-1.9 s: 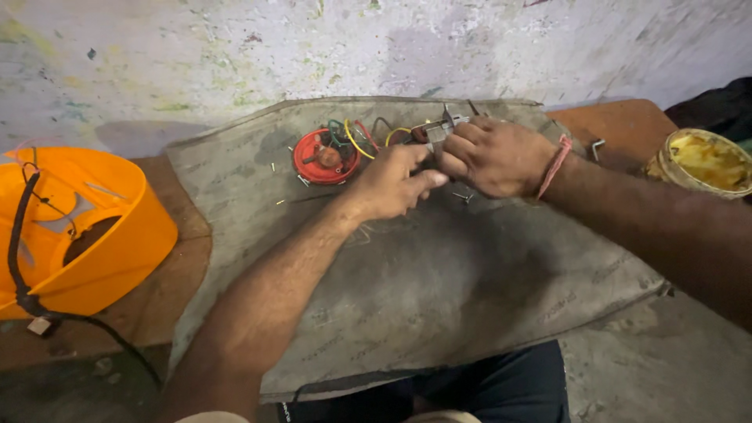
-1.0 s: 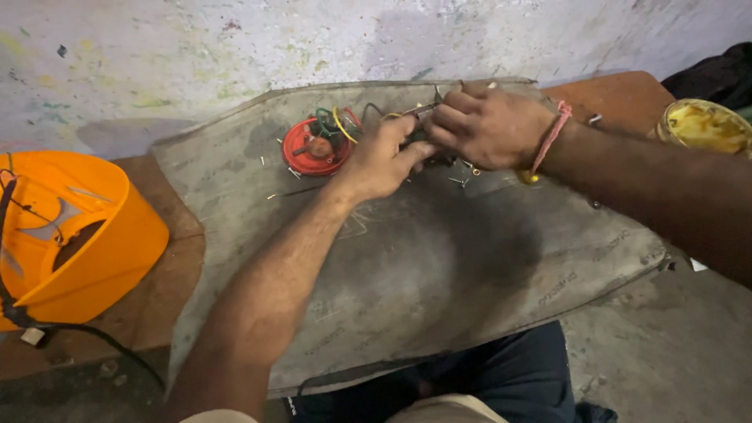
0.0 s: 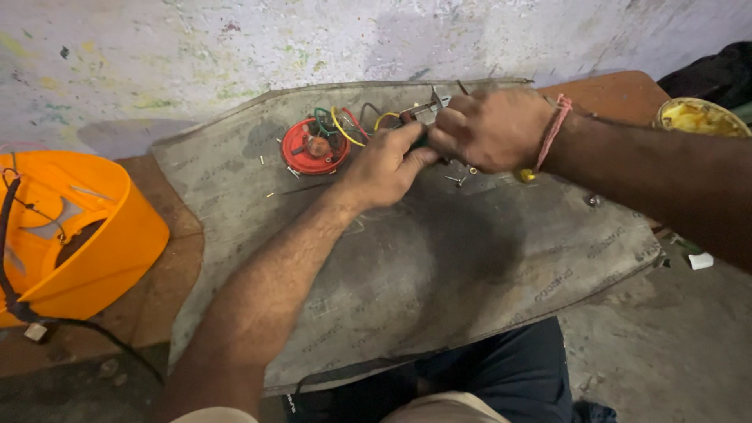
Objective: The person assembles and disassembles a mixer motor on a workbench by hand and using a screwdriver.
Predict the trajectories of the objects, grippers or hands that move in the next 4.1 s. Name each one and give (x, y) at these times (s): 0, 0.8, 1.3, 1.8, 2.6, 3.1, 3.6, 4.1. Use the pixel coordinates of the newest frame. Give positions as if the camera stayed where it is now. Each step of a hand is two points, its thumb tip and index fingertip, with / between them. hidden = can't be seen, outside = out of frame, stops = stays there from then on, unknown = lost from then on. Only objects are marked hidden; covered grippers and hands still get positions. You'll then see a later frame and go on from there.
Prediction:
silver mixer motor with wires: (428, 125) (444, 125) (440, 130) (438, 120) (401, 124) (390, 115) stops
green-handled screwdriver: (422, 139) (426, 94) (517, 105) (512, 108) (501, 124) (486, 37) (452, 66) (439, 74)
left hand: (435, 153)/(434, 144) (447, 114)/(437, 87) (434, 145)/(443, 90) (427, 157)/(434, 85) (388, 160)/(394, 89) (385, 151)/(374, 75) stops
right hand: (441, 158)/(445, 130) (441, 137)/(455, 77) (511, 129)/(520, 123) (511, 130)/(521, 118) (522, 139)/(538, 125) (513, 34)/outside (465, 55)/(505, 0) (450, 68)/(488, 16)

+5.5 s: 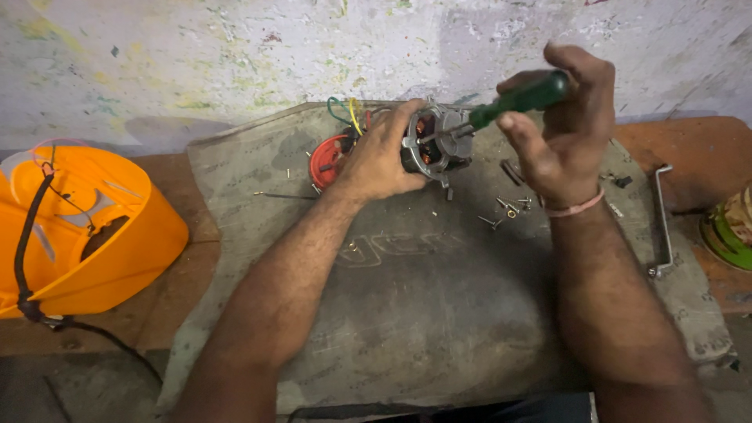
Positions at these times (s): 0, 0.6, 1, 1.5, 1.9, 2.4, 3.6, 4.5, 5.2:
green-handled screwdriver: (491, 113) (495, 115) (493, 116) (498, 113) (496, 112) (498, 109) (518, 108) (458, 131) (469, 146)
left hand: (425, 178)/(419, 99) (426, 178)/(422, 101) (425, 179)/(422, 101) (426, 178)/(422, 99) (427, 178)/(423, 101) (425, 177)/(420, 100) (430, 176)/(423, 104) (435, 192)/(425, 109) (436, 100)/(451, 95)
right hand: (501, 108)/(551, 53) (489, 116)/(575, 51) (492, 109)/(552, 42) (488, 108)/(553, 57) (489, 110)/(557, 42) (494, 106)/(555, 48) (481, 127)/(505, 83) (444, 168)/(441, 114) (449, 177)/(449, 113)

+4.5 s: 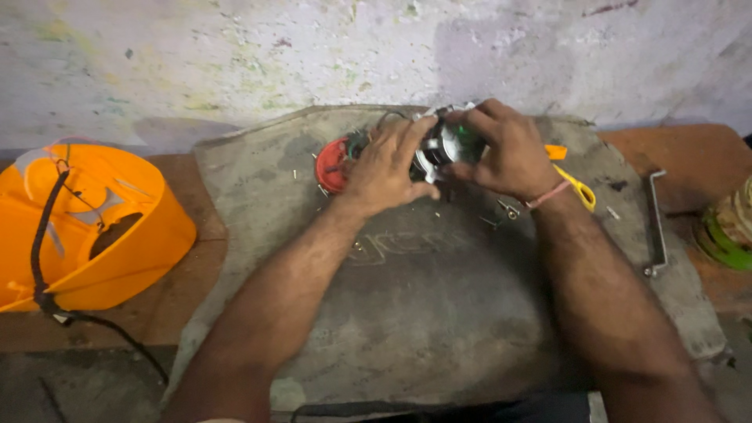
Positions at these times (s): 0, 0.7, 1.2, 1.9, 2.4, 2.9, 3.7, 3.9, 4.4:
green-handled screwdriver: (465, 135) (476, 150) (587, 87) (521, 77) (521, 84) (519, 87) (507, 100) (507, 107) (513, 101)
left hand: (441, 195)/(432, 113) (443, 103)/(457, 99) (439, 104)/(463, 93) (447, 107)/(469, 99) (446, 110)/(469, 109) (445, 112)/(468, 113) (441, 107)/(462, 109) (438, 115)/(460, 117) (440, 108)/(462, 111)
right hand: (451, 171)/(448, 117) (456, 181)/(457, 117) (554, 79)/(583, 62) (523, 59)/(581, 30) (529, 65)/(584, 38) (530, 70)/(571, 41) (510, 97)/(562, 43) (516, 99)/(566, 44) (499, 102)/(553, 47)

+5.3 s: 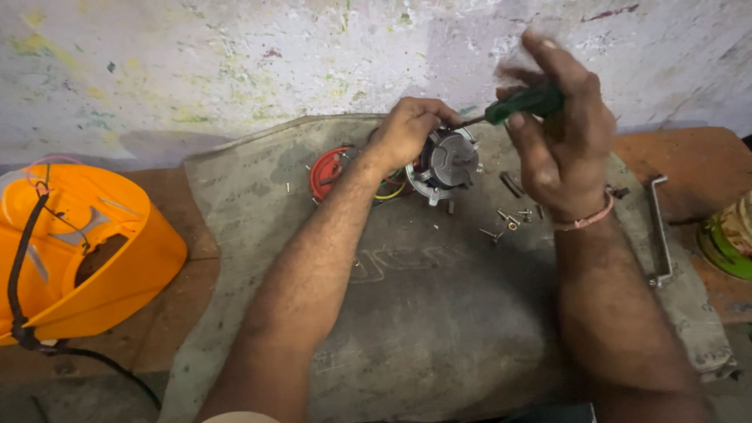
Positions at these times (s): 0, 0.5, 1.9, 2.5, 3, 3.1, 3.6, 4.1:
green-handled screwdriver: (505, 110) (508, 110) (497, 114) (473, 131) (489, 116) (496, 115) (480, 124) (484, 115)
right hand: (485, 111)/(541, 50) (511, 109)/(534, 62) (509, 105)/(527, 75) (504, 130)/(498, 104) (500, 120)/(534, 100) (501, 115)/(547, 98) (509, 118)/(534, 99) (494, 110)/(513, 89)

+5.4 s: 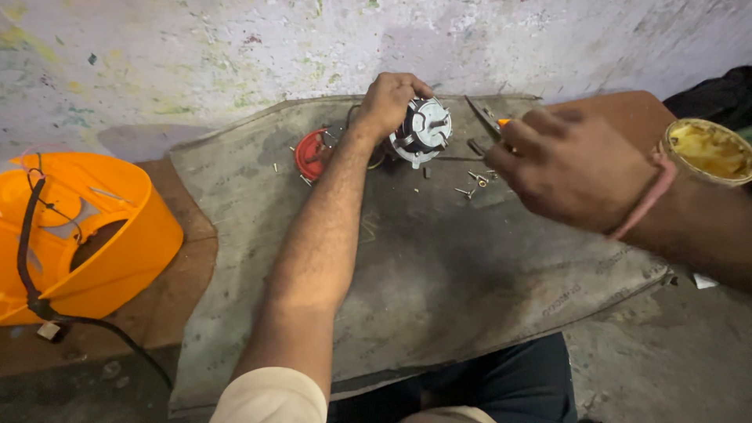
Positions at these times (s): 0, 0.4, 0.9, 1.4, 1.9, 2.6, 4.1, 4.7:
green-handled screwdriver: (489, 161) (468, 158) (465, 155) (465, 154) (458, 154) (460, 150) (441, 153) (434, 154)
right hand: (506, 165)/(494, 142) (490, 168)/(485, 152) (474, 169)/(489, 155) (479, 168)/(491, 154) (466, 163)/(486, 147) (465, 159)/(487, 146) (470, 156)/(488, 149) (461, 155)/(481, 139)

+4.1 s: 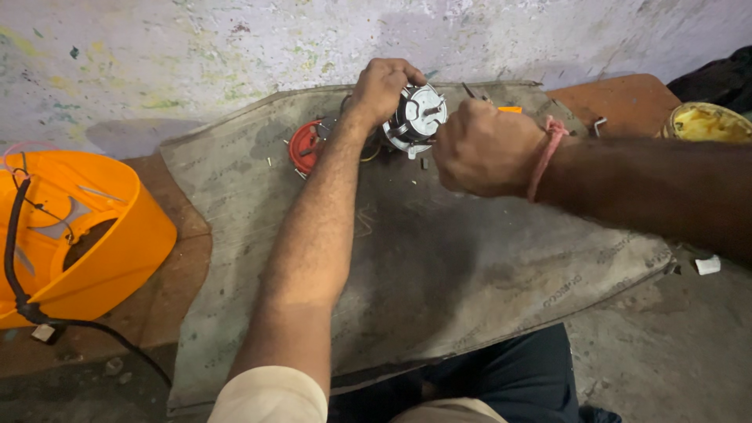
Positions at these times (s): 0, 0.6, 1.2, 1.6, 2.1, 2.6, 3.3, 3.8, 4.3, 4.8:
silver mixer motor with wires: (415, 119) (415, 119) (413, 115) (413, 115) (415, 117) (416, 115) (419, 116) (425, 113) stops
green-handled screwdriver: (435, 142) (428, 144) (428, 141) (429, 140) (447, 143) (464, 146) (526, 181) stops
metal offset ring wrench: (597, 129) (597, 129) (597, 129) (597, 129) (597, 129) (597, 129) (597, 129) (612, 111) (485, 101) (478, 99)
left hand: (400, 74)/(420, 80) (400, 76)/(420, 81) (400, 72)/(419, 80) (397, 74)/(419, 80) (400, 74)/(422, 78) (404, 74)/(422, 80) (408, 75)/(425, 79) (429, 105)/(431, 74) (418, 148)/(422, 70) (418, 143)/(414, 72)
right hand: (465, 144)/(484, 137) (456, 144)/(476, 127) (462, 126)/(475, 114) (474, 155)/(492, 134) (468, 138)/(478, 136) (472, 138)/(498, 140) (536, 161)/(555, 147) (591, 140)/(607, 122) (457, 125)/(465, 101) (455, 125)/(458, 105)

